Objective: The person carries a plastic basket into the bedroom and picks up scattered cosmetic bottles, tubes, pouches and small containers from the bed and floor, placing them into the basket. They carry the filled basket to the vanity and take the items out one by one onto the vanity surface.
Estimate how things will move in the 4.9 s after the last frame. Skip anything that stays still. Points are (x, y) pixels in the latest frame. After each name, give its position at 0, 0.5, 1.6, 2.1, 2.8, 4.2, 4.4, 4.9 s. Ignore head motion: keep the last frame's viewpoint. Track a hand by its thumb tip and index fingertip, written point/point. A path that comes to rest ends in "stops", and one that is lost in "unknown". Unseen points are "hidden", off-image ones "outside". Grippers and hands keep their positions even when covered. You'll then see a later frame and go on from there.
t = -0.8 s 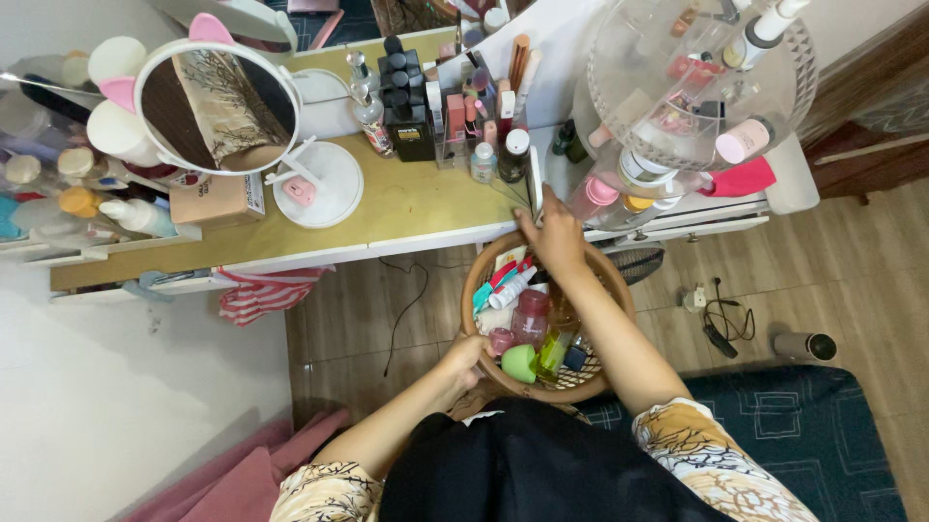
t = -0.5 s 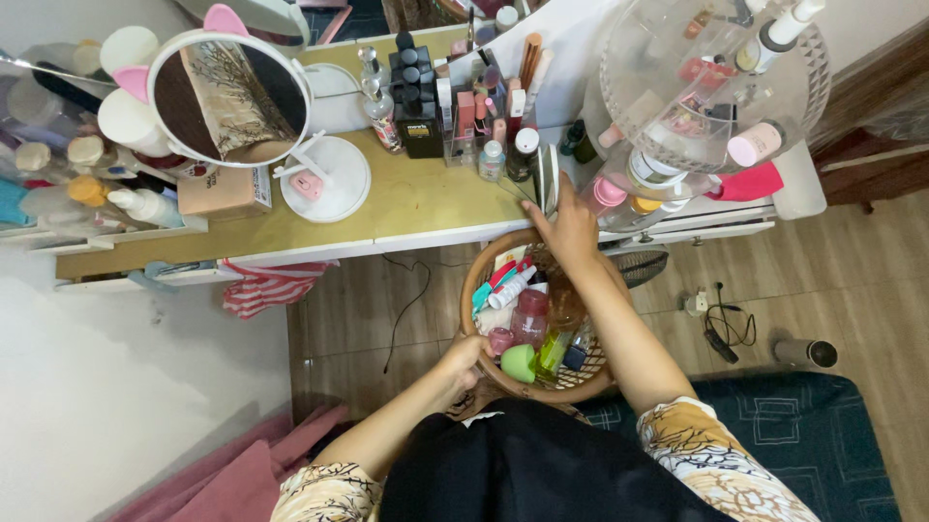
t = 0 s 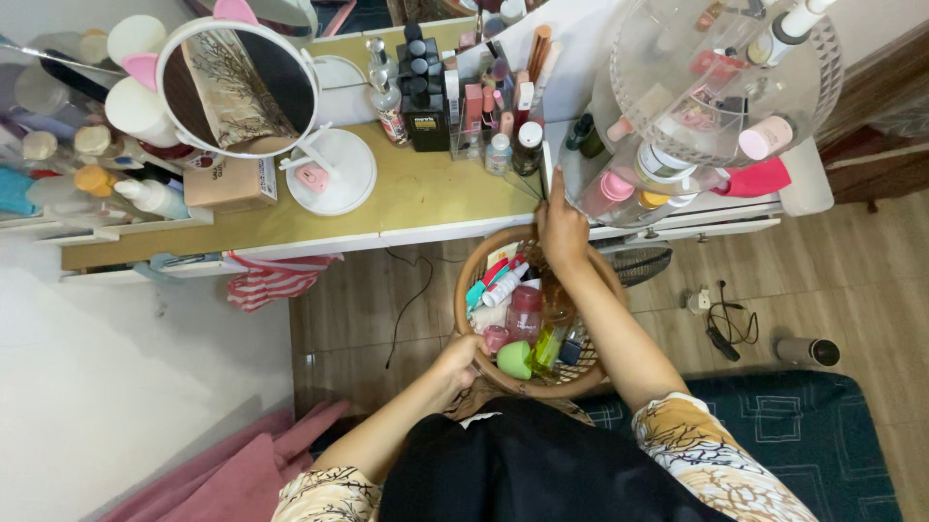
brown plastic basket: (541, 312) (544, 317) (596, 316) (603, 308) (615, 308) (559, 327) stops
white spray bottle with pink label: (504, 286) (504, 286) (893, 147) (858, 63) (846, 57) stops
translucent pink bottle: (524, 312) (524, 312) (524, 312) (524, 312) (524, 312) (561, 272) (557, 265) (582, 286)
left hand: (487, 347)/(485, 328) (491, 349)/(488, 330) (525, 336)/(526, 317) (538, 337)/(537, 313) (547, 336)/(545, 316) (496, 352)/(498, 332) (495, 347)/(494, 321) (499, 346)/(498, 323)
right hand: (544, 205)/(563, 166) (555, 225)/(574, 205) (861, 186)/(899, 151) (823, 55)/(854, 29) (825, 130)/(828, 128) (585, 265)/(586, 185) (572, 246)/(584, 169) (603, 266)/(613, 192)

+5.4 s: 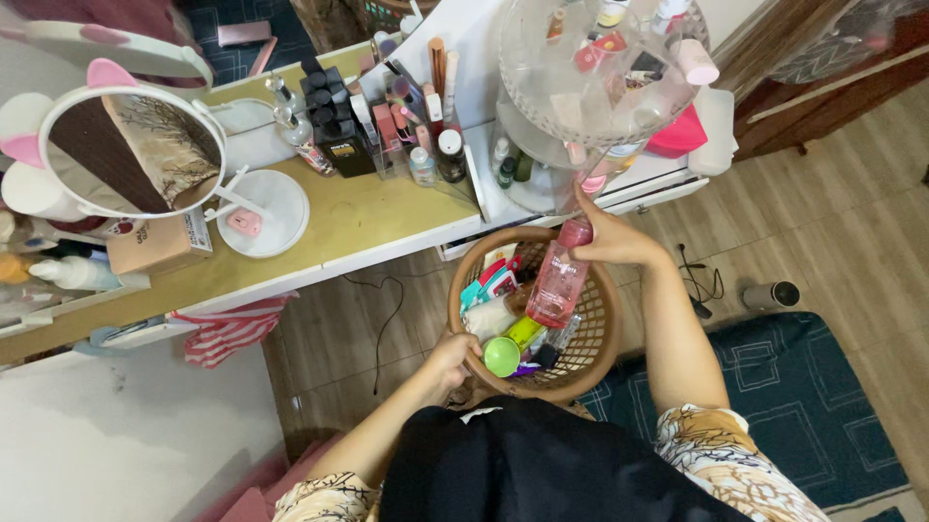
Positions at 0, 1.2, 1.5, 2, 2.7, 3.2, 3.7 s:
brown plastic basket: (533, 313) (524, 308) (527, 308) (533, 312) (568, 301) (572, 299) (578, 297)
translucent pink bottle: (560, 276) (553, 194) stops
bright pink fabric pouch: (678, 133) (678, 133) (678, 133) (678, 133) (678, 108) (672, 103) (694, 79)
left hand: (479, 348)/(473, 324) (475, 347)/(466, 324) (477, 345)/(469, 324) (479, 343)/(474, 327) (518, 335)/(509, 311) (519, 331)/(512, 313) (528, 331)/(520, 312)
right hand: (576, 255)/(579, 177) (547, 213)/(566, 182) (547, 208)/(564, 173) (631, 206)/(640, 186) (629, 131)/(634, 100) (672, 118)/(675, 101) (683, 99)/(698, 80)

